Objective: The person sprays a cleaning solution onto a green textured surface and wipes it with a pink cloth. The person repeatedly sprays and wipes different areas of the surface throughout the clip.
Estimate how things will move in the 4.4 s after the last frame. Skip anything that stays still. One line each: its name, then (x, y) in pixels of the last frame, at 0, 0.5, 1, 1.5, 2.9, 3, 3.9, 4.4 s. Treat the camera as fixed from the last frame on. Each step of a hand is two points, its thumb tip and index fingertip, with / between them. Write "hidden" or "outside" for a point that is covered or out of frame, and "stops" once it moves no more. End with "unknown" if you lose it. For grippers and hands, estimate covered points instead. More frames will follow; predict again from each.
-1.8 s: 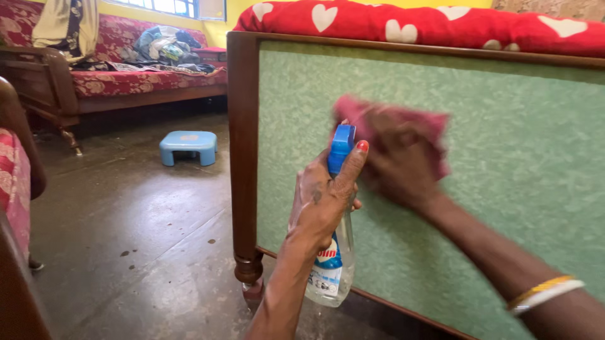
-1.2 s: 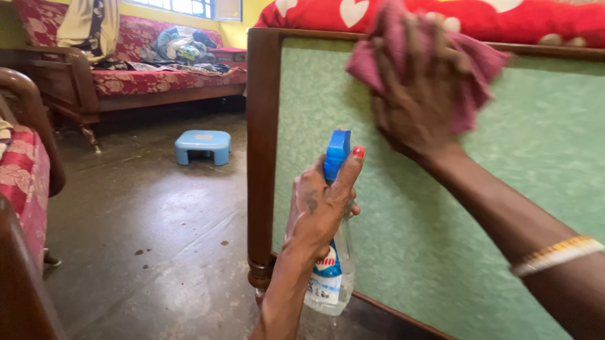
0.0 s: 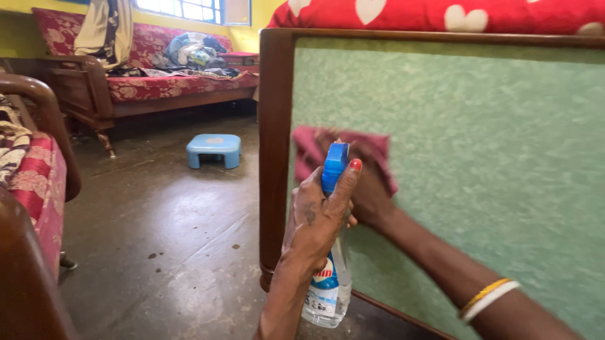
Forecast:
clear spray bottle with blue nozzle: (330, 238) (364, 238) (356, 249) (396, 257) (555, 266) (573, 272) (591, 279) (602, 291)
pink cloth: (342, 161) outside (403, 218) (407, 268) (485, 190) (569, 174) outside (518, 276)
left hand: (360, 167)/(353, 185) (404, 164)/(389, 187) (390, 181)/(375, 203) (440, 189)/(414, 216) outside/(576, 220) outside/(596, 225) outside outside
right hand: (322, 195)/(317, 180) (568, 170)/outside (362, 232)/(361, 204) (374, 291)/(365, 264) (483, 214)/(472, 176) (529, 196)/(535, 150) outside (498, 299)/(493, 273)

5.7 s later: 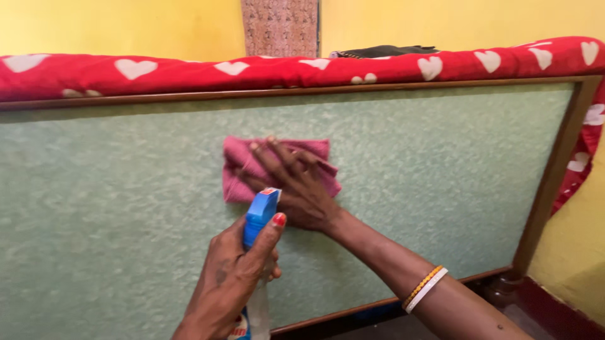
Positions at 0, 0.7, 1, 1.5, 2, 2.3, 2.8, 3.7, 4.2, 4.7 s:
clear spray bottle with blue nozzle: (252, 282) (386, 233) (392, 229) (407, 213) (480, 209) (457, 216) (434, 217) (363, 235) (301, 265) (284, 264)
pink cloth: (279, 170) (507, 156) (412, 173) (461, 139) (542, 199) (507, 218) (446, 139) (444, 219) (303, 218) (470, 200)
left hand: (279, 218)/(277, 240) (415, 177)/(401, 205) (427, 172)/(408, 197) (453, 162)/(431, 186) (536, 158)/(503, 183) (506, 162)/(479, 190) (483, 163)/(455, 188) (400, 181)/(384, 207) (329, 201)/(321, 226) (310, 199)/(305, 226)
right hand: (260, 200)/(245, 165) (495, 137)/(525, 127) (381, 174)/(408, 147) (431, 145)/(459, 114) (531, 192)/(559, 183) (501, 198)/(526, 199) (428, 147)/(454, 118) (426, 206)/(456, 199) (281, 224)/(285, 189) (456, 178)/(485, 176)

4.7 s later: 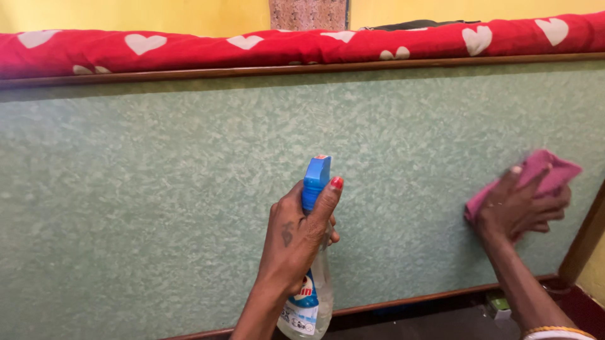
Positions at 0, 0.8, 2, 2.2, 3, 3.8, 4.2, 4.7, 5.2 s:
clear spray bottle with blue nozzle: (309, 249) (221, 272) (146, 297) (111, 315) (108, 309) outside (15, 326) outside outside
pink cloth: (523, 189) (234, 228) (246, 146) (185, 203) (341, 148) (58, 269) (214, 237) (212, 154) outside
left hand: (337, 182)/(332, 211) (245, 190)/(250, 211) (156, 211)/(183, 231) (123, 219)/(151, 238) (110, 216)/(146, 233) outside (7, 229)/(47, 255) outside/(22, 258) outside
right hand: (506, 164)/(544, 162) (224, 270)/(222, 224) (203, 175)/(205, 142) (163, 238)/(163, 228) (303, 158)/(310, 121) (55, 299)/(19, 280) (205, 274)/(175, 254) (177, 190)/(157, 146) outside

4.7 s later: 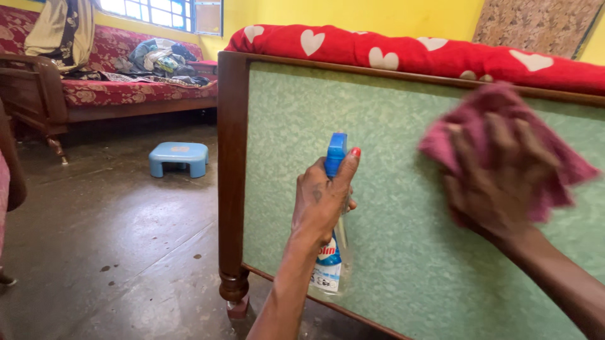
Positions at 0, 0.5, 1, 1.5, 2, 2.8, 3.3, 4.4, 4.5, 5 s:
clear spray bottle with blue nozzle: (330, 218) (279, 220) (302, 225) (381, 229) (391, 229) (409, 239) (455, 243) (476, 255) (488, 258) (514, 267)
pink cloth: (506, 151) (302, 131) (335, 238) (538, 151) (511, 187) (452, 267) outside (604, 210) outside outside
left hand: (359, 152)/(350, 179) (300, 156)/(297, 180) (328, 159)/(322, 183) (419, 162)/(402, 189) (431, 169)/(411, 193) (455, 179)/(430, 202) (512, 183)/(482, 205) (535, 201)/(504, 224) (546, 206)/(516, 226) (576, 218)/(545, 239)
right hand: (444, 172)/(455, 130) (276, 175)/(267, 144) (307, 265)/(296, 245) (475, 177)/(490, 135) (452, 205)/(470, 165) (416, 292)/(407, 267) outside (543, 232)/(566, 198) outside outside

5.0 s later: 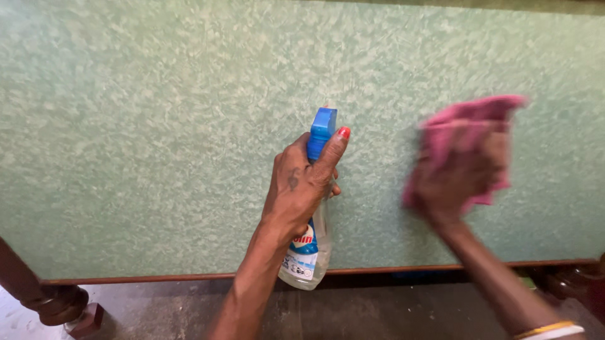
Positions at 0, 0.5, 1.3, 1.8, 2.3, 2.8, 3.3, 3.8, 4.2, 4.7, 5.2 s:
clear spray bottle with blue nozzle: (311, 202) (304, 209) (433, 203) (455, 188) (486, 182) (555, 185) (565, 192) (570, 191) (579, 190) (570, 195) (551, 192)
pink cloth: (465, 153) (337, 209) (598, 176) (427, 133) (593, 81) outside outside outside outside outside (405, 175)
left hand: (347, 134)/(338, 160) (343, 139)/(330, 167) (487, 145)/(455, 177) (521, 130)/(478, 156) (560, 127)/(516, 154) outside/(584, 162) outside/(594, 169) outside/(593, 174) outside/(603, 176) outside/(596, 173) outside/(573, 165)
right hand: (429, 153)/(465, 128) (304, 235)/(295, 213) (597, 153)/outside (395, 155)/(426, 118) (539, 95)/(598, 53) outside outside outside outside outside (433, 184)/(431, 171)

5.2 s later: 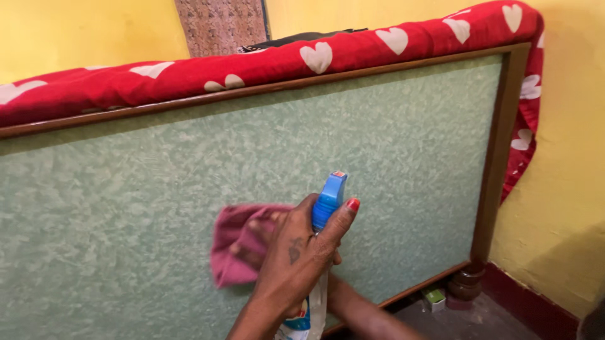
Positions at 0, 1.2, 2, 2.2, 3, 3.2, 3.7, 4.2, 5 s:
clear spray bottle with blue nozzle: (310, 270) (305, 274) (380, 224) (371, 223) outside outside outside outside outside
pink cloth: (257, 244) (307, 263) (456, 200) (458, 201) (173, 258) (241, 183) (407, 181) (112, 294) (380, 232)
left hand: (352, 206)/(336, 229) (342, 208)/(330, 231) (418, 167)/(396, 194) (412, 165)/(388, 192) (87, 266)/(125, 287) (87, 265)/(125, 284) (124, 263)/(159, 279) (62, 280)/(103, 297) (67, 289)/(111, 303)
right hand: (284, 246)/(285, 230) (299, 277)/(316, 242) (444, 190)/(475, 178) (447, 190)/(477, 178) (171, 303)/(155, 269) (222, 223)/(215, 184) (390, 168)/(422, 160) (152, 289)/(126, 299) (358, 224)/(392, 205)

